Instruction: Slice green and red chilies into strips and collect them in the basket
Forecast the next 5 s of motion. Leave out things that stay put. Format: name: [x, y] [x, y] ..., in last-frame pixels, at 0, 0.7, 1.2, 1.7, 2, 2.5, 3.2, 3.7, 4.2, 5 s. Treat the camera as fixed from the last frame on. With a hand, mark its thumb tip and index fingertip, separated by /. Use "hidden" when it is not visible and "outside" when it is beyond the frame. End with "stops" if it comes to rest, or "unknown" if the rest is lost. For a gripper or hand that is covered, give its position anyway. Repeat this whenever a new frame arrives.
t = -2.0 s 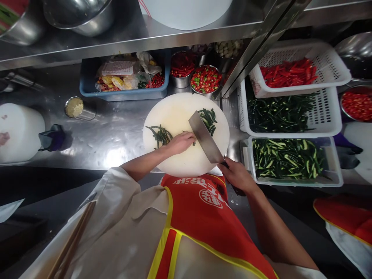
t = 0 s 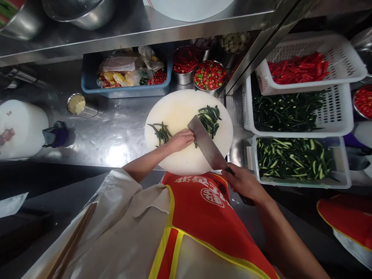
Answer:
steel cleaver with black handle: [212, 149] [205, 131] [213, 144] [211, 150] [212, 154] [199, 138] [208, 148] [208, 145] [209, 153] [200, 136]
green chili: hidden hidden [179, 132] [193, 141] [192, 144] [193, 144] hidden hidden hidden hidden
green chili: hidden hidden hidden hidden hidden hidden [176, 127] [188, 139] [190, 142] [186, 141]
left hand: [195, 141]/[195, 143] [188, 138]/[190, 139] [179, 132]/[180, 134] [189, 141]/[190, 142] [191, 141]/[191, 143] [191, 142]/[192, 143] [172, 128]/[177, 127] [181, 138]/[186, 138] [187, 141]/[189, 142] [180, 137]/[184, 138]
right hand: [222, 171]/[224, 175] [213, 154]/[217, 159] [221, 166]/[224, 172] [220, 170]/[220, 173] [223, 174]/[226, 180] [209, 158]/[210, 161] [217, 170]/[220, 175] [216, 167]/[216, 170] [221, 175]/[223, 180] [209, 155]/[211, 160]

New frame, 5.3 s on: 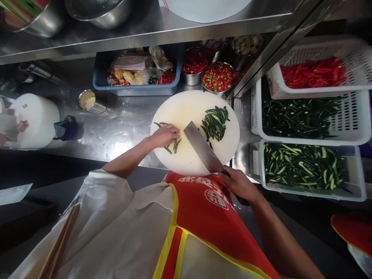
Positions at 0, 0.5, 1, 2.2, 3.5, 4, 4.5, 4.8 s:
steel cleaver with black handle: [208, 153] [214, 147] [212, 147] [210, 145] [215, 154] [206, 138] [213, 147] [213, 154]
green chili: [177, 141] [191, 145] [196, 140] [192, 138] hidden hidden hidden hidden
green chili: hidden hidden hidden [177, 140] [193, 143] [190, 142] hidden hidden
left hand: [173, 138]/[180, 139] [188, 141]/[188, 145] [192, 140]/[194, 141] [177, 133]/[180, 133] [191, 139]/[192, 141] [180, 133]/[182, 133] [191, 138]/[193, 140] [195, 144]/[195, 145]
right hand: [219, 173]/[222, 177] [222, 169]/[224, 174] [220, 170]/[221, 173] [220, 167]/[223, 173] [224, 175]/[227, 180] [212, 160]/[216, 166] [220, 170]/[221, 174] [222, 177]/[223, 182]

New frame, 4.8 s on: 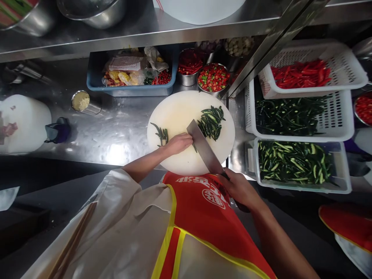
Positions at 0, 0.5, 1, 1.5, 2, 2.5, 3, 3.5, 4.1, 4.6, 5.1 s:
steel cleaver with black handle: [210, 153] [202, 143] [203, 147] [208, 147] [214, 157] [197, 137] [204, 153] [207, 154] [200, 152] [207, 148] [213, 156]
green chili: hidden hidden [166, 138] [190, 144] [193, 147] [193, 146] hidden hidden hidden hidden hidden
green chili: hidden hidden hidden [171, 131] [171, 131] [171, 131] [173, 133] [188, 144] hidden hidden hidden
green chili: hidden hidden hidden hidden hidden hidden hidden hidden [159, 133] [186, 140] [191, 145]
left hand: [192, 144]/[192, 145] [192, 143]/[193, 145] [165, 132]/[171, 132] [186, 139]/[189, 141] [189, 143]/[192, 144] [189, 143]/[191, 144] [173, 133]/[176, 135] [188, 144]/[189, 146] [157, 130]/[162, 129] [182, 136]/[186, 137] [191, 142]/[191, 144]
right hand: [219, 175]/[220, 180] [210, 163]/[211, 167] [211, 169]/[215, 175] [216, 169]/[217, 173] [224, 177]/[229, 183] [206, 156]/[208, 160] [212, 173]/[214, 178] [217, 173]/[221, 180] [212, 171]/[216, 176] [216, 169]/[216, 172] [223, 177]/[228, 184]

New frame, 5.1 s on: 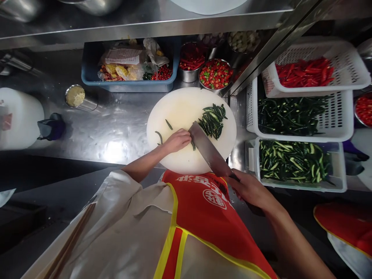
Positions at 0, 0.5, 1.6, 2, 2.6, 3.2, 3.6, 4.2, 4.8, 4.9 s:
steel cleaver with black handle: [214, 156] [198, 139] [208, 155] [199, 139] [207, 152] [208, 156] [203, 141] [202, 154] [205, 161] [205, 160]
green chili: [169, 124] [169, 124] [188, 143] [185, 141] hidden hidden hidden hidden hidden hidden
green chili: [159, 136] [159, 136] [159, 136] [159, 136] [190, 149] [191, 149] [190, 147] hidden hidden hidden
green chili: hidden hidden hidden hidden [161, 147] [161, 147] [170, 148] [186, 151] stops
left hand: [192, 141]/[192, 143] [192, 143]/[192, 144] [188, 144]/[188, 146] [177, 140]/[180, 141] [189, 145]/[189, 148] [189, 145]/[189, 147] [174, 142]/[177, 143] [183, 149]/[186, 149] stops
right hand: [224, 176]/[230, 183] [211, 161]/[213, 164] [218, 174]/[222, 182] [208, 160]/[211, 165] [217, 173]/[221, 179] [217, 174]/[220, 180] [211, 165]/[215, 171] [214, 174]/[215, 178] [220, 183]/[220, 186] [216, 181]/[218, 185]

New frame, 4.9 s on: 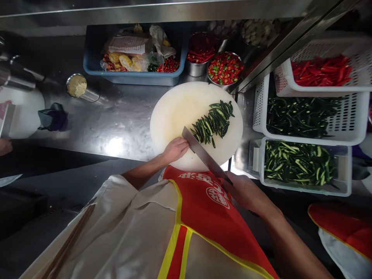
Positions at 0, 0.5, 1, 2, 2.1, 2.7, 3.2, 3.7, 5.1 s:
steel cleaver with black handle: [209, 158] [227, 121] [226, 133] [226, 151] [225, 149] [209, 156] [235, 164] [311, 203] outside
pile of green chili strips: [213, 122] [213, 122] [225, 136] [239, 142] [238, 140] [229, 139] [324, 168] outside hidden
left hand: [189, 147]/[190, 148] [192, 143]/[192, 145] [192, 134]/[192, 136] [206, 137]/[215, 118] [207, 136]/[211, 116] [203, 131]/[196, 115] [235, 136]/[235, 115] [327, 181]/[344, 160] [319, 198]/[312, 177]
right hand: [220, 179]/[222, 183] [229, 148]/[228, 154] [237, 158]/[233, 149] [226, 172]/[227, 177] [225, 171]/[226, 174] [213, 168]/[214, 168] [236, 185]/[236, 185] [305, 221]/[299, 221] outside

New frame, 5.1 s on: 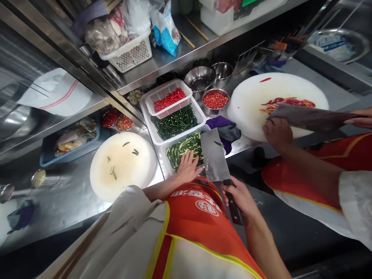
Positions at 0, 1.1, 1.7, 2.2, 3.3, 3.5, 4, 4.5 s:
steel cleaver with black handle: [216, 161] [219, 171] [151, 167] [133, 175] [199, 168] [194, 167] [146, 167] [140, 160]
few loose green chili strips: [113, 171] [113, 171] [113, 171] [123, 169] hidden hidden hidden hidden
left hand: [203, 169]/[199, 157] [191, 140]/[193, 138] [135, 163]/[138, 159] [124, 171]/[123, 164] [177, 147]/[178, 148] [167, 123]/[170, 123] [176, 130]/[184, 119] [189, 130]/[190, 119]
right hand: [222, 187]/[224, 187] [222, 199]/[226, 199] [154, 184]/[159, 186] [136, 191]/[141, 191] [195, 189]/[199, 192] [198, 191]/[199, 193] [163, 180]/[162, 179] [150, 171]/[149, 171]

